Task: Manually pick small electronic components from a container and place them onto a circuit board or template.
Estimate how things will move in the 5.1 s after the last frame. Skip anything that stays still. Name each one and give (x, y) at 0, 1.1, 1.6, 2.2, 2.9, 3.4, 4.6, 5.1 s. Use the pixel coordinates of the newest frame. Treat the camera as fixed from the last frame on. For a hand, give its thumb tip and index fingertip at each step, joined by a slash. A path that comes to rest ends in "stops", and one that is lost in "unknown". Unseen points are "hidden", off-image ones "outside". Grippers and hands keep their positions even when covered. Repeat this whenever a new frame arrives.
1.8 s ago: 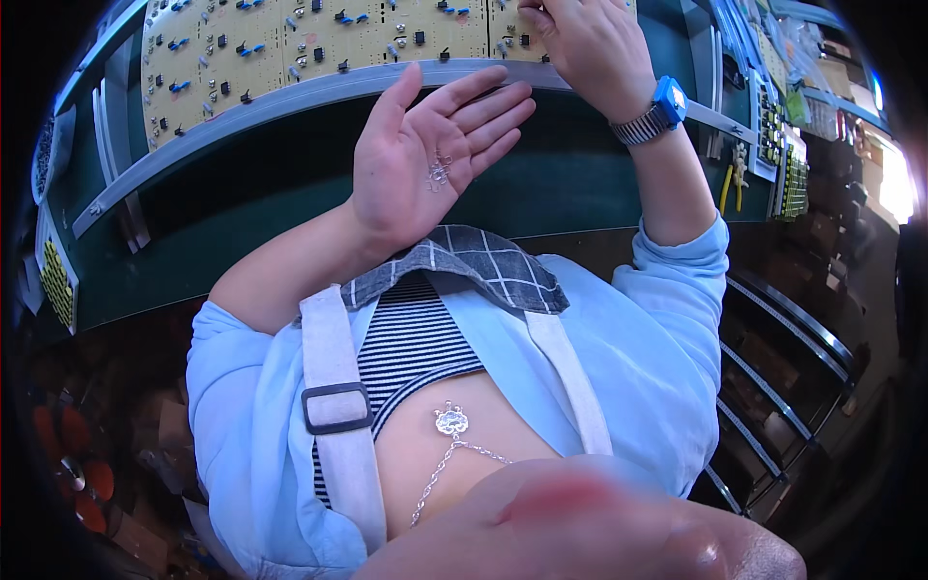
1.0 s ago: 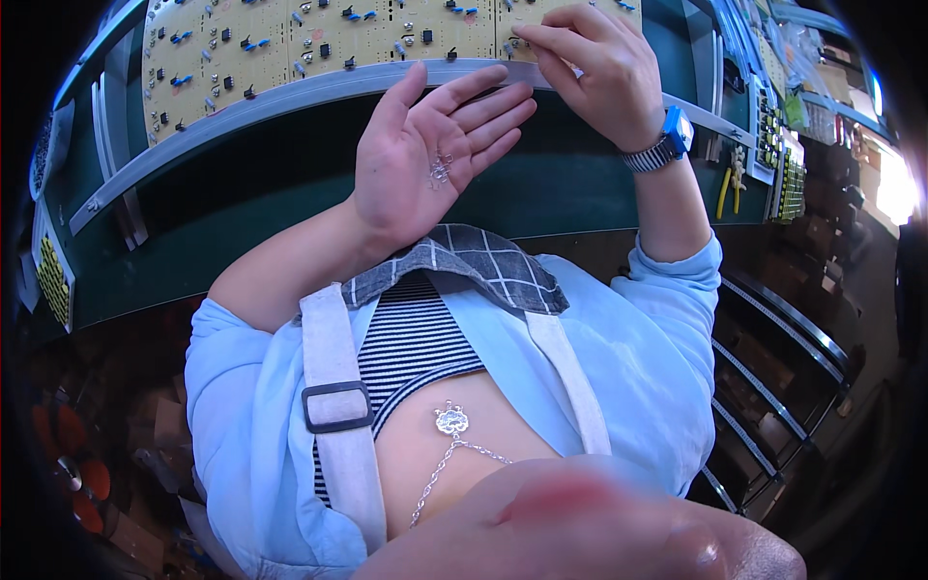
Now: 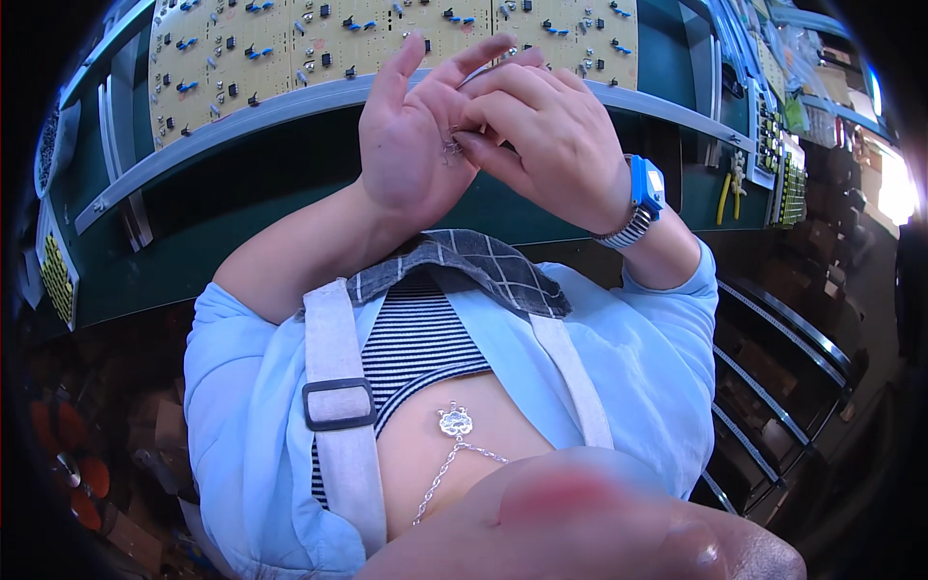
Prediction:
bunch of tiny wire-legged components: (451, 148) (447, 136) hidden hidden (461, 120) (458, 121) (461, 84) (462, 81)
right hand: (471, 144)/(475, 125) (494, 98)/(488, 75) outside outside (476, 101)/(482, 79) outside (492, 76)/(469, 51) (477, 118)/(466, 100)

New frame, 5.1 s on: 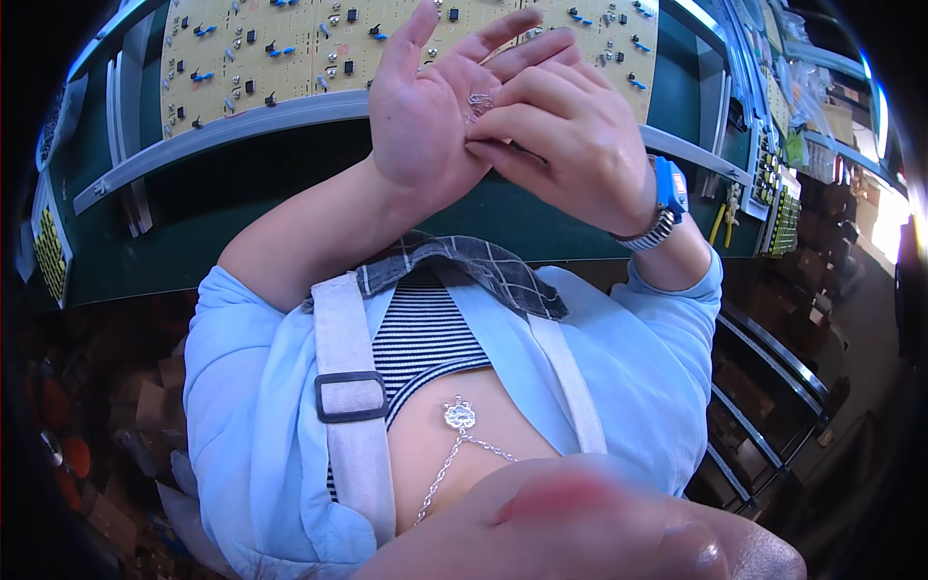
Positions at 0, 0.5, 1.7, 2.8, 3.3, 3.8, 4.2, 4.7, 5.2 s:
bunch of tiny wire-legged components: (478, 106) (477, 105) (461, 78) hidden hidden hidden (512, 96) (520, 94) (535, 100)
left hand: (418, 5)/(530, 24) (421, 2)/(534, 18) outside outside/(550, 25) unknown
right hand: (490, 145)/(483, 129) outside outside (493, 124)/(483, 104) outside outside (644, 6)/(646, 10) (549, 116)/(534, 102) (566, 118)/(561, 98)

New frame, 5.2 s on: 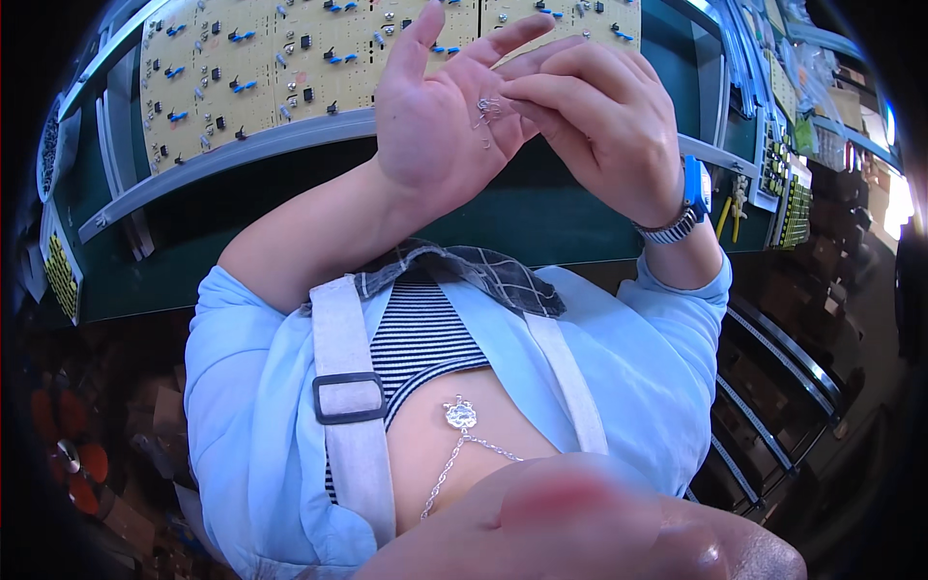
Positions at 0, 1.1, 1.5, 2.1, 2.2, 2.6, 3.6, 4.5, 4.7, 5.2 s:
bunch of tiny wire-legged components: (487, 109) (477, 103) (482, 104) (485, 112) (487, 114) (487, 114) (502, 131) (517, 126) (518, 130) (521, 142)
left hand: (404, 11)/outside (413, 2)/(517, 12) (409, 15)/(519, 25) (431, 11)/(532, 27) (435, 14)/(533, 28) (425, 17)/(538, 30) (461, 27)/(556, 50) (459, 30)/(571, 54) unknown
right hand: (527, 121)/(517, 103) (489, 147)/(491, 123) (493, 147)/(493, 127) (607, 29)/(614, 25) (602, 30)/(609, 26) (631, 50)/(636, 41) (624, 68)/(631, 62) (557, 164)/(546, 142) (548, 178)/(537, 158) (533, 177)/(526, 160)

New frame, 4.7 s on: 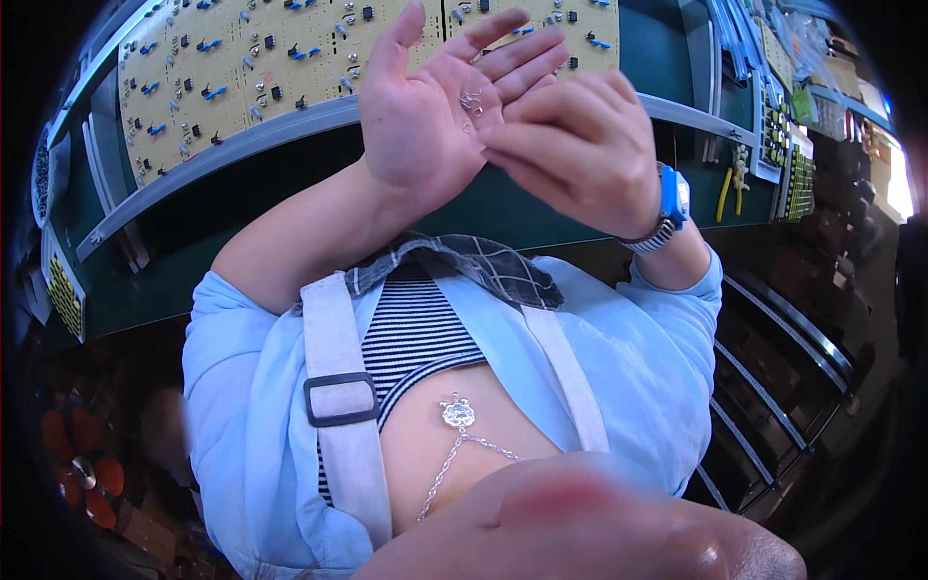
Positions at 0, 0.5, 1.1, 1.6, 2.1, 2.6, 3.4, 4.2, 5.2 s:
bunch of tiny wire-legged components: (475, 106) (479, 118) (477, 112) (473, 93) (469, 71) hidden hidden hidden hidden
right hand: (511, 152)/(493, 132) (495, 154)/(485, 136) outside outside (610, 54)/(509, 6) (491, 4)/outside unknown

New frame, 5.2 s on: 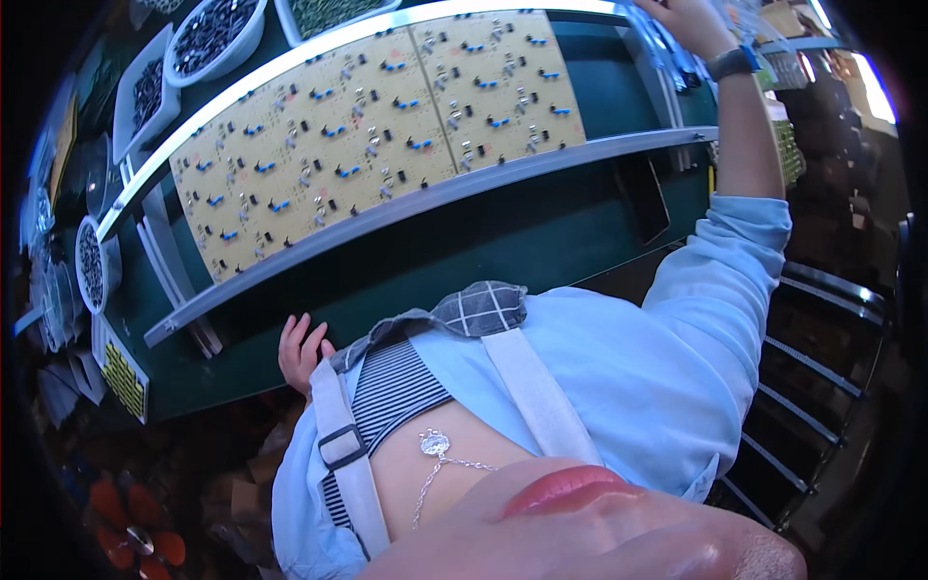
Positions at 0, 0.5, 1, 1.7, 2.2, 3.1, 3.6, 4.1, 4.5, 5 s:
white rectangular tray of green capacitors: (336, 10) (336, 10) outside outside (367, 338) (337, 316) stops
small green capacitor: hidden hidden hidden hidden hidden (342, 281) (331, 310) (301, 222) (280, 216) (280, 214)
left hand: (324, 339)/(324, 326) (323, 337)/(319, 324) (335, 334)/(333, 324) (323, 330)/(320, 319) (310, 327)/(321, 318) (359, 340)/(342, 312) (322, 345)/(312, 305) (357, 322)/(355, 299) (343, 327)/(349, 318) (267, 319)/(259, 300)
right hand: (638, 3)/outside outside outside outside (347, 262)/(336, 245) (345, 283)/(341, 282) (356, 313)/(337, 304) (311, 227)/(311, 212) (287, 214)/(299, 201) (322, 259)/(298, 241)

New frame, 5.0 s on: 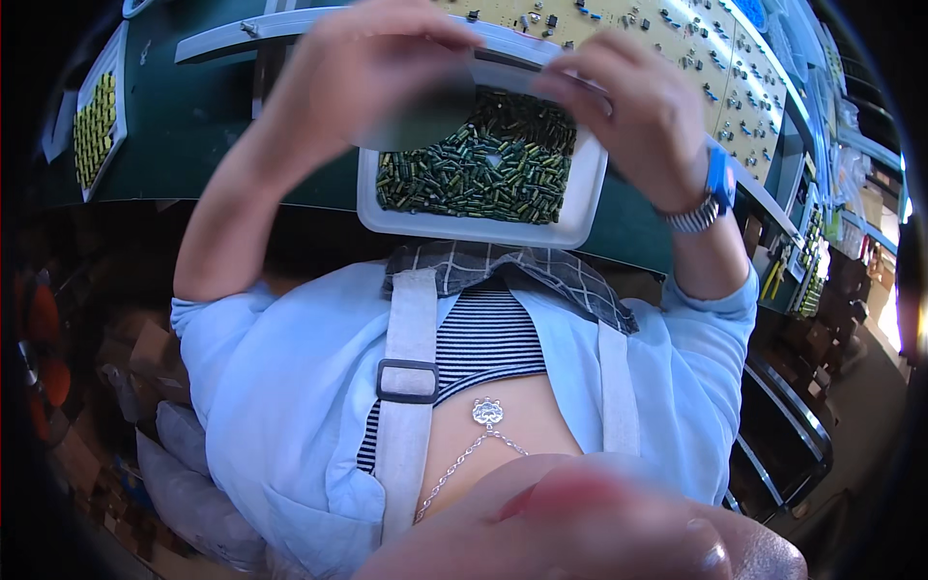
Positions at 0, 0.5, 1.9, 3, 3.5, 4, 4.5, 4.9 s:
left hand: (460, 88)/(473, 62) (427, 1)/outside (465, 188)/(471, 180) (461, 152)/(484, 139) (469, 109)/(492, 94) outside outside (492, 116)/(510, 98)
right hand: (553, 86)/(550, 54) (520, 181)/(505, 164) outside (517, 190)/(523, 178) (542, 164)/(512, 142) (548, 131)/(538, 109) (543, 113)/(541, 94) outside

